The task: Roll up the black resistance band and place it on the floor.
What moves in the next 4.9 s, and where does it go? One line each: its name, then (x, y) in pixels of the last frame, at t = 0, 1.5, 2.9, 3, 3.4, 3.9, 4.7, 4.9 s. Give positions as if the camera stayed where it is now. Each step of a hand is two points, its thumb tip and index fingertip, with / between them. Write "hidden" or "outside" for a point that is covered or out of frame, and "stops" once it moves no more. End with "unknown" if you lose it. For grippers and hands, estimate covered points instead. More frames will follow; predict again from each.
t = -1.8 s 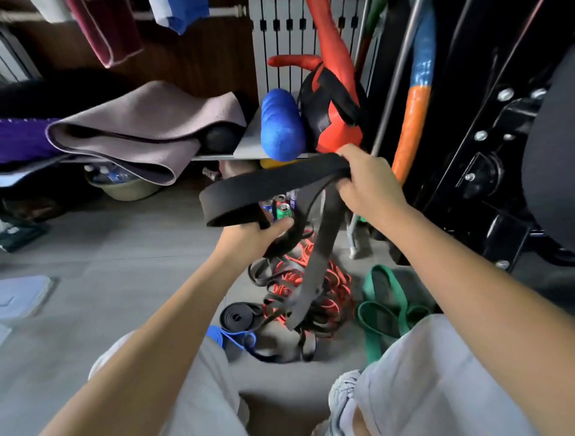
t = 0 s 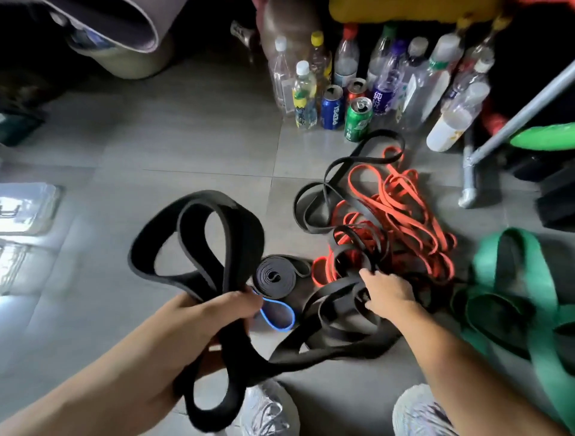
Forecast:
wide black resistance band: (229, 306) (359, 328) hidden hidden (374, 416) outside hidden hidden
left hand: (287, 342)/(271, 325) (433, 332)/(409, 315) unknown
right hand: (367, 294)/(364, 270) outside (499, 417)/(448, 273) outside/(391, 416) (532, 352)/(518, 348) unknown

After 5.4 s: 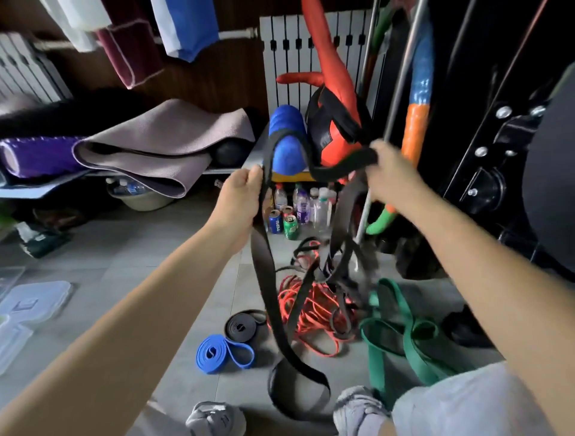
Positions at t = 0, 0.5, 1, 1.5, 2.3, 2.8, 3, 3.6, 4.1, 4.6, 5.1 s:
wide black resistance band: (268, 261) (320, 209) (294, 210) (236, 276) (308, 328) (248, 310) (243, 317) (218, 295) (199, 280) (259, 325) (259, 305)
tangle of thin black resistance bands: (337, 279) (337, 279) (337, 279) (320, 326) (303, 306) (312, 322) (307, 318) (326, 372) (308, 393) stops
left hand: (256, 166)/(262, 184) (334, 182)/(315, 165) (284, 179)/(290, 179) (229, 202)/(238, 207) (323, 304)/(318, 300) (270, 251)/(266, 259) (272, 249)/(267, 264) unknown
right hand: (369, 161)/(360, 156) (346, 73)/(335, 82) (318, 303)/(328, 260) (310, 311)/(311, 314) (329, 225)/(321, 234) (309, 312)/(317, 308) (290, 296)/(293, 284) (356, 336)/(368, 355) (317, 294)/(317, 304) (335, 194)/(344, 230) (262, 240)/(262, 266)

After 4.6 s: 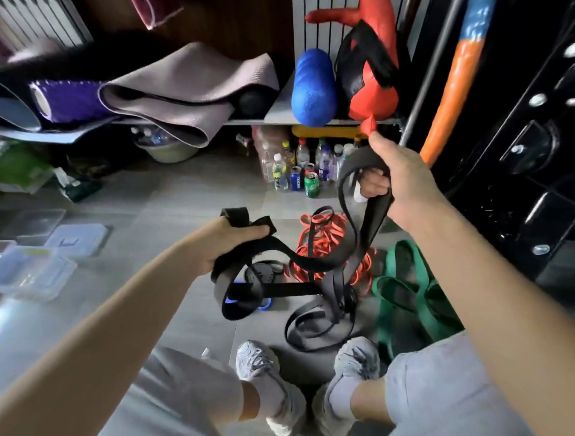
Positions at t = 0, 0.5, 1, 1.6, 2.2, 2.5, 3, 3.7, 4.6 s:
wide black resistance band: (283, 252) (294, 224) (258, 223) (243, 194) (225, 108) (245, 99) (243, 195) (271, 304) (271, 304)
tangle of thin black resistance bands: (323, 315) (323, 315) (307, 313) (321, 295) (365, 136) (362, 99) (363, 98) (357, 80) (357, 36)
left hand: (271, 231)/(266, 239) (300, 233)/(296, 226) (257, 222)/(254, 219) (247, 180)/(249, 188) (266, 116)/(264, 139) (283, 124)/(279, 147) (251, 176)/(257, 195) (344, 246)/(309, 201) (311, 44)/(314, 53)
right hand: (368, 129)/(375, 168) (288, 175)/(286, 202) (317, 327)/(323, 314) (311, 277)/(318, 275) (355, 90)/(356, 72) (353, 13)/outside (373, 23)/(379, 10) outside (382, 81)/(391, 75)

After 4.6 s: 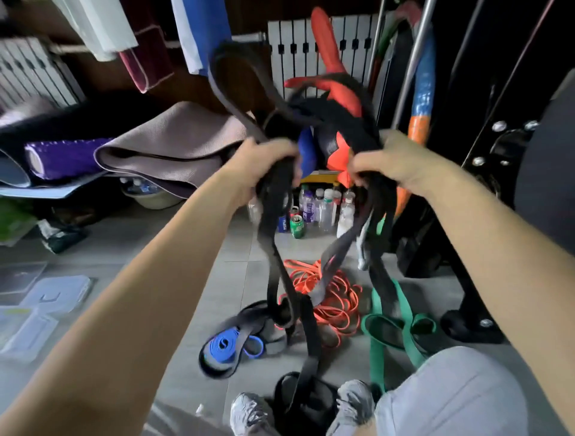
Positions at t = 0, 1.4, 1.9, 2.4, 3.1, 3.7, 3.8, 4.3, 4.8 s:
wide black resistance band: (305, 391) (305, 391) (305, 391) (305, 391) (305, 391) (305, 391) (306, 388) (306, 380) (306, 375)
tangle of thin black resistance bands: (328, 153) (304, 261) (316, 251) (309, 240) (324, 274) hidden hidden hidden (282, 299)
left hand: (293, 148)/(296, 157) (233, 268)/(231, 264) (230, 308)/(215, 300) (200, 226)/(200, 257) (224, 260)/(219, 270) unknown
right hand: (349, 171)/(356, 171) (377, 240)/(382, 227) (400, 192)/(402, 181) (405, 176)/(414, 167) (379, 210)/(378, 200) unknown

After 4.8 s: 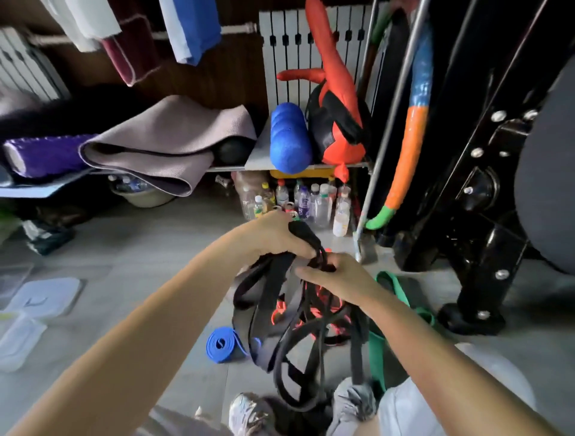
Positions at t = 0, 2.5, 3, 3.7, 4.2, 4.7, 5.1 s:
wide black resistance band: (310, 378) hidden hidden (304, 283) (287, 245) (305, 286) (302, 267)
tangle of thin black resistance bands: (287, 301) (183, 216) (250, 264) stops
right hand: (295, 268)/(306, 280) (256, 238)/(249, 233) (297, 242)/(304, 223) (312, 278)/(313, 259) (284, 265)/(287, 246) (297, 293)/(293, 273) (296, 289)/(293, 266)

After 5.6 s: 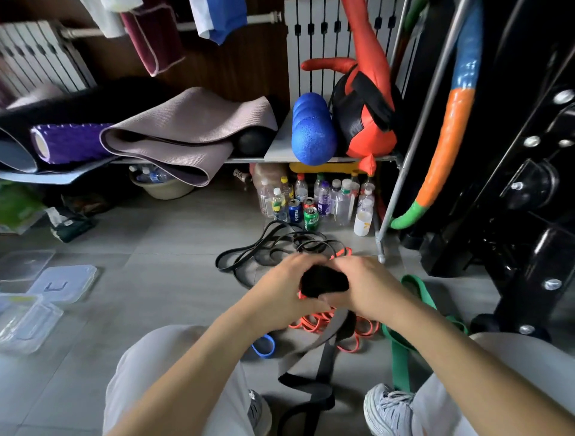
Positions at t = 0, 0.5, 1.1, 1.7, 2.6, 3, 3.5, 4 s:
wide black resistance band: (323, 283) (315, 241) (320, 277) (314, 246) (315, 247) (322, 258) (321, 284) (308, 244)
left hand: (327, 300)/(331, 260) (310, 246)/(310, 226) (312, 290)/(317, 265) (305, 251)/(309, 231) (312, 259)/(309, 234) (314, 274)/(315, 249) (316, 294)/(323, 266) (298, 247)/(306, 226)
right hand: (317, 296)/(318, 277) (318, 264)/(315, 241) (315, 290)/(312, 266) (316, 263)/(315, 239) (312, 269)/(316, 241) (329, 284)/(323, 251) (315, 302)/(317, 278) (317, 276)/(314, 244)

